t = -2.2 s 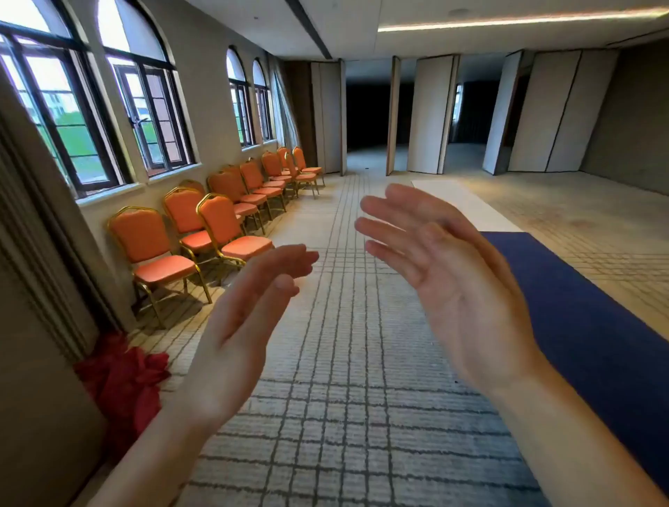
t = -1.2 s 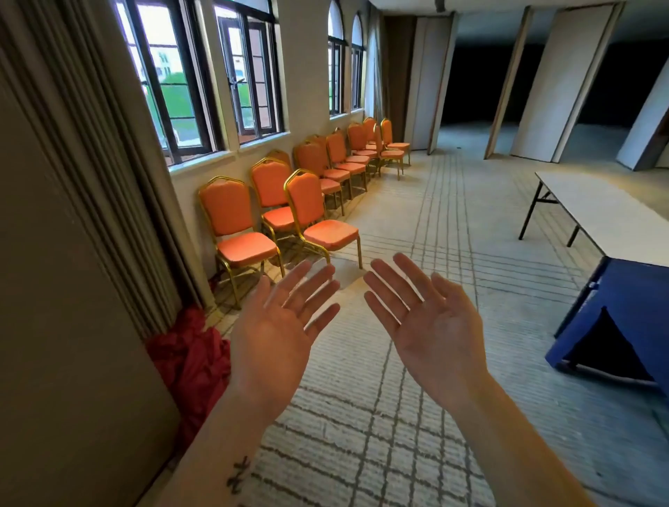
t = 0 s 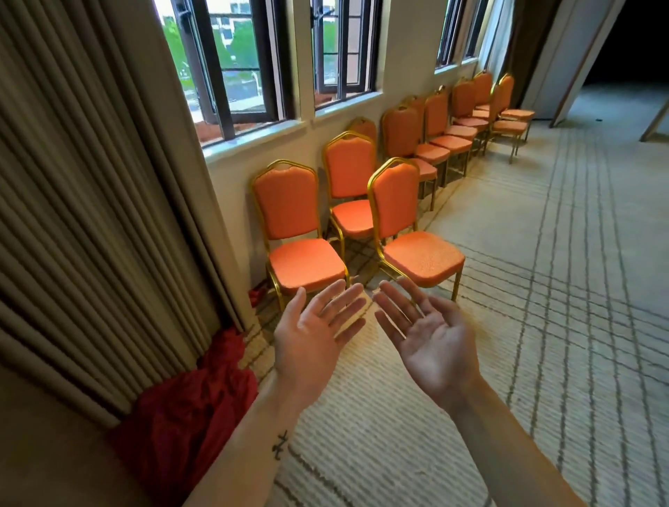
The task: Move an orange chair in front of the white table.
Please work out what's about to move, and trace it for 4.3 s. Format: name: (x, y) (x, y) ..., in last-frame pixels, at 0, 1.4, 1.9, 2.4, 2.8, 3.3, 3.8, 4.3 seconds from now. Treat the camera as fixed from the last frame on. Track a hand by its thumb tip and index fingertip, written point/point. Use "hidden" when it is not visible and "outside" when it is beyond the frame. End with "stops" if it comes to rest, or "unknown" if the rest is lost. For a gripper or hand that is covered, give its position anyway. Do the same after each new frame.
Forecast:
orange chair with gold frame: (410, 233) (410, 233) (410, 233) (410, 233) (410, 233) (405, 236) (426, 240) (438, 250)
right hand: (427, 293)/(399, 281) (393, 151)/(387, 152) (401, 149)/(396, 150) (402, 152)/(397, 155) (400, 157)/(396, 162) (402, 158)/(397, 159) (436, 154)/(429, 152) (465, 155)/(461, 157)

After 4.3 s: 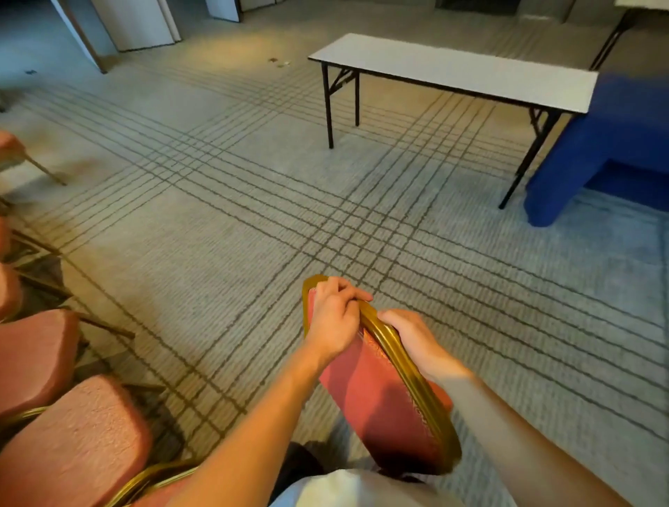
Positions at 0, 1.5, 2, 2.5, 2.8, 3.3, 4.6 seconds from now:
orange chair with gold frame: (378, 387) (404, 386) (422, 357) (411, 293) (398, 255) (383, 201) (358, 127)
left hand: (350, 303)/(370, 301) (420, 287)/(417, 274) (454, 243)/(436, 238) (431, 177)/(417, 177) (405, 139)/(394, 140) (381, 87)/(372, 89) (348, 31)/(341, 28)
right hand: (374, 313)/(375, 325) (446, 306)/(453, 312) (475, 256)/(486, 267) (449, 179)/(463, 185) (421, 135)/(433, 142) (396, 85)/(405, 90) (358, 30)/(365, 29)

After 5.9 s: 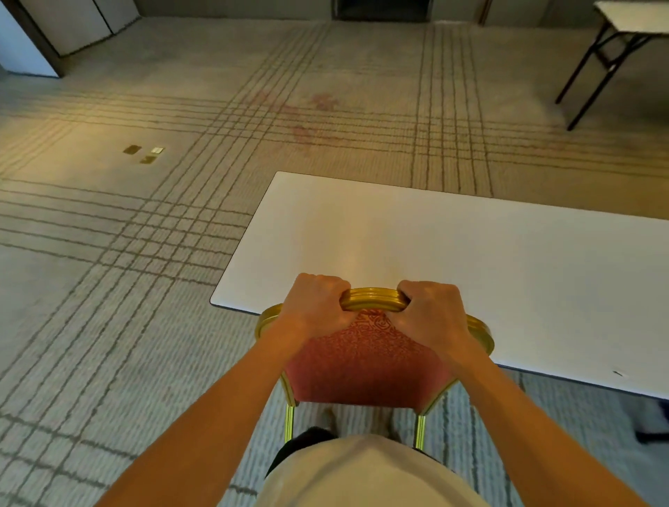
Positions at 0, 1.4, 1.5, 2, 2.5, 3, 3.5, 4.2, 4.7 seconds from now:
orange chair with gold frame: (366, 361) (326, 458) (321, 480) outside outside outside outside (320, 390) (322, 330)
left hand: (358, 300)/(339, 302) (318, 442)/(314, 425) (326, 498)/(316, 466) outside outside outside outside (303, 397)/(304, 387) (309, 331)/(308, 326)
right hand: (389, 305)/(405, 310) (336, 446)/(345, 429) (331, 491)/(339, 471) outside outside outside outside (350, 408)/(353, 409) (351, 342)/(350, 340)

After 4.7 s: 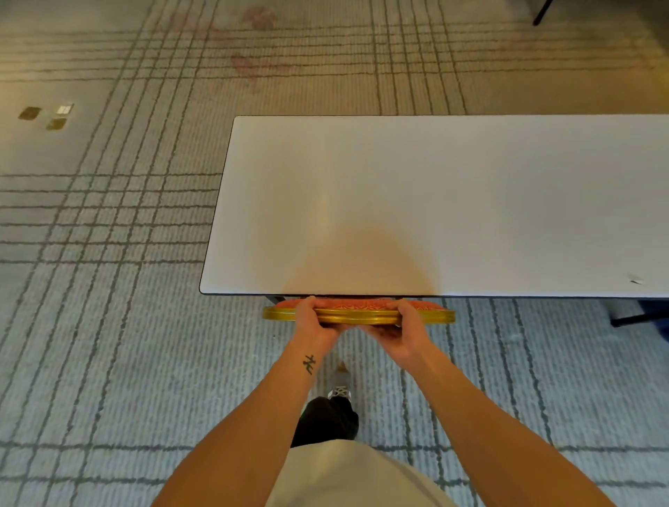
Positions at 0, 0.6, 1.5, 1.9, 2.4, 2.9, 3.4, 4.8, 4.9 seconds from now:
orange chair with gold frame: (358, 308) (362, 312) outside outside hidden hidden hidden hidden hidden
left hand: (332, 306)/(331, 301) (344, 300)/(363, 318) outside outside outside unknown
right hand: (381, 308)/(380, 307) (405, 311)/(388, 320) outside outside unknown

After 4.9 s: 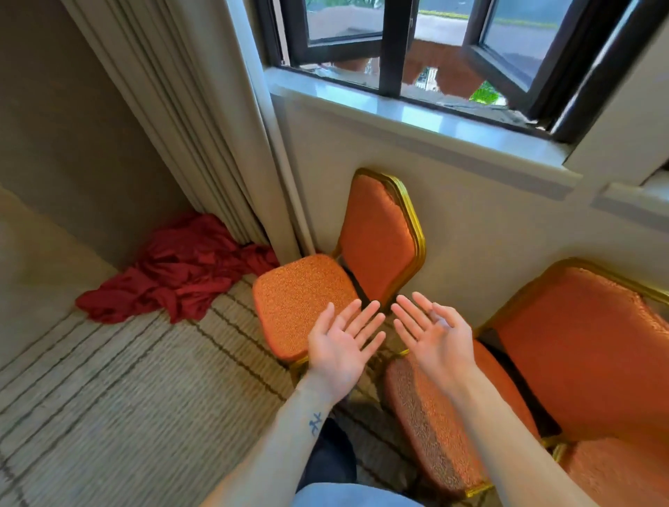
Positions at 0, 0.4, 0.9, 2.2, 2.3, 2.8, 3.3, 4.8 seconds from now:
orange chair with gold frame: (340, 274) (340, 274) (340, 274) (310, 284) (300, 284) (253, 294) (241, 294) (211, 309)
left hand: (335, 306)/(360, 307) (323, 226)/(346, 232) (362, 196)/(382, 202) (292, 184)/(310, 184) (275, 187)/(295, 183) (170, 210)/(180, 200) (154, 226)/(127, 216) (98, 232)/(83, 253)
right hand: (430, 307)/(413, 296) (400, 231)/(388, 226) (416, 195)/(407, 192) (334, 163)/(317, 179) (313, 166)/(298, 180) (201, 187)/(193, 201) (151, 195)/(144, 206) (121, 222)/(125, 209)

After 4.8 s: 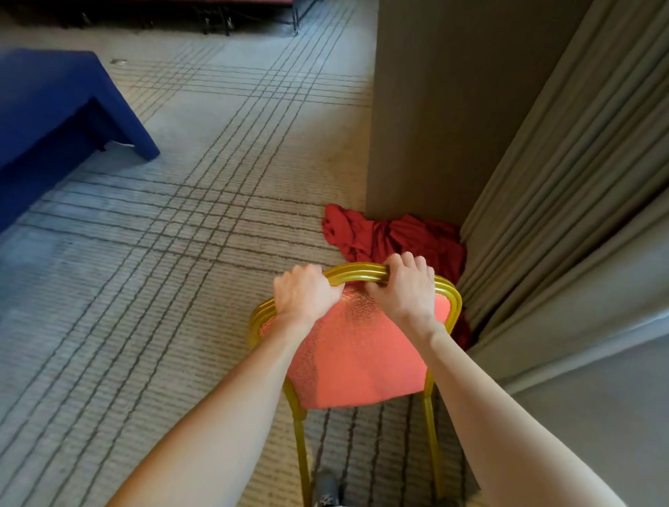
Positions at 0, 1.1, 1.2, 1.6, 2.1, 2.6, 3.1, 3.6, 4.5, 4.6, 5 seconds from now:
orange chair with gold frame: (358, 350) (340, 292) (325, 292) (227, 311) (55, 366) outside outside outside outside outside outside
left hand: (344, 278)/(319, 277) (305, 234)/(291, 246) (279, 239)/(264, 255) (155, 279)/(141, 299) outside outside outside outside outside outside outside
right hand: (368, 286)/(386, 273) (324, 222)/(340, 221) (298, 222)/(313, 221) (175, 248)/(192, 238) outside outside outside outside outside outside outside

